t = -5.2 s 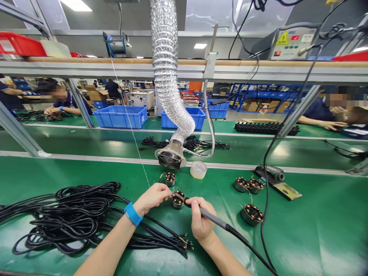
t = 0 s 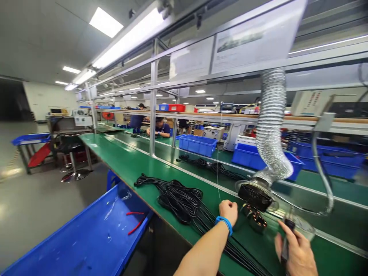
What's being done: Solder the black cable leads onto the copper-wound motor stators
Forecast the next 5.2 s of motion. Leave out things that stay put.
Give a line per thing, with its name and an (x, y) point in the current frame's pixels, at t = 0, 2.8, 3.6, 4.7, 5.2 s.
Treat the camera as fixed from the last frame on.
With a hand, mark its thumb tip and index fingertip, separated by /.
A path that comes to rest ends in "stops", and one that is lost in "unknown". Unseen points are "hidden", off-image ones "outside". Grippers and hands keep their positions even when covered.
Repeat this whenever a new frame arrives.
gray soldering iron: (286, 244) (287, 235) (300, 254) (304, 243) (296, 239)
copper-wound motor stator: (258, 222) (258, 222) (258, 222) (239, 177) (248, 172)
copper-wound motor stator: (247, 210) (247, 210) (247, 210) hidden (243, 170)
tied bundle of black cables: (210, 166) (144, 170) (149, 168) stops
thin solder wire: (218, 172) (237, 165) stops
left hand: (235, 203)/(237, 207) (145, 164)/(145, 162) (230, 198)/(225, 200) (230, 184)/(225, 181) (227, 178)/(223, 176)
right hand: (278, 234)/(277, 219) (275, 228)/(276, 219) (299, 250)/(294, 232) (291, 235)/(292, 225) (283, 235)/(284, 224)

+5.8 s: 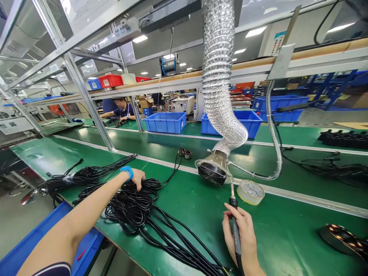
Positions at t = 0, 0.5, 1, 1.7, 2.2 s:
gray soldering iron: (236, 226) (234, 222) (231, 227) (270, 262) outside
coiled black cable: (144, 186) (160, 139) (156, 150) stops
coiled black cable: hidden hidden (137, 192) (148, 174) (145, 178)
left hand: (137, 190)/(139, 186) (154, 150)/(155, 143) (131, 193)/(140, 188) (141, 179)/(142, 175) (206, 193)/(205, 195)
right hand: (227, 214)/(227, 203) (225, 217)/(224, 204) (223, 218)/(221, 205) (253, 236)/(251, 221) outside

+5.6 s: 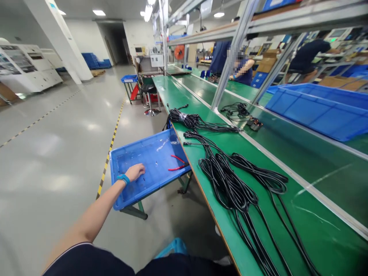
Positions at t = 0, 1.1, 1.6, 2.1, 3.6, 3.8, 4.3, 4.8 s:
coiled black cable: (259, 172) (259, 172) (259, 172) hidden (313, 200) (313, 199) (314, 199) (316, 199)
small black sleeve tubes: hidden (142, 175) hidden hidden outside outside outside outside
left hand: (145, 171)/(144, 173) (141, 173)/(142, 172) (138, 179)/(137, 181) (155, 168)/(154, 168) outside outside outside outside

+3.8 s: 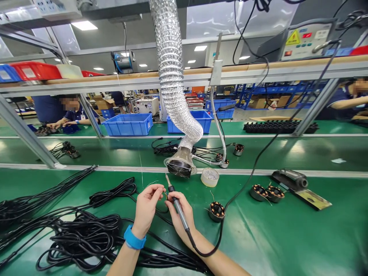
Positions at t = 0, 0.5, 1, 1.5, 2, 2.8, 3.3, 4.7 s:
small black sleeve tubes: (164, 191) (164, 191) (164, 190) (166, 192) (166, 189) (158, 184) (158, 185) (162, 183)

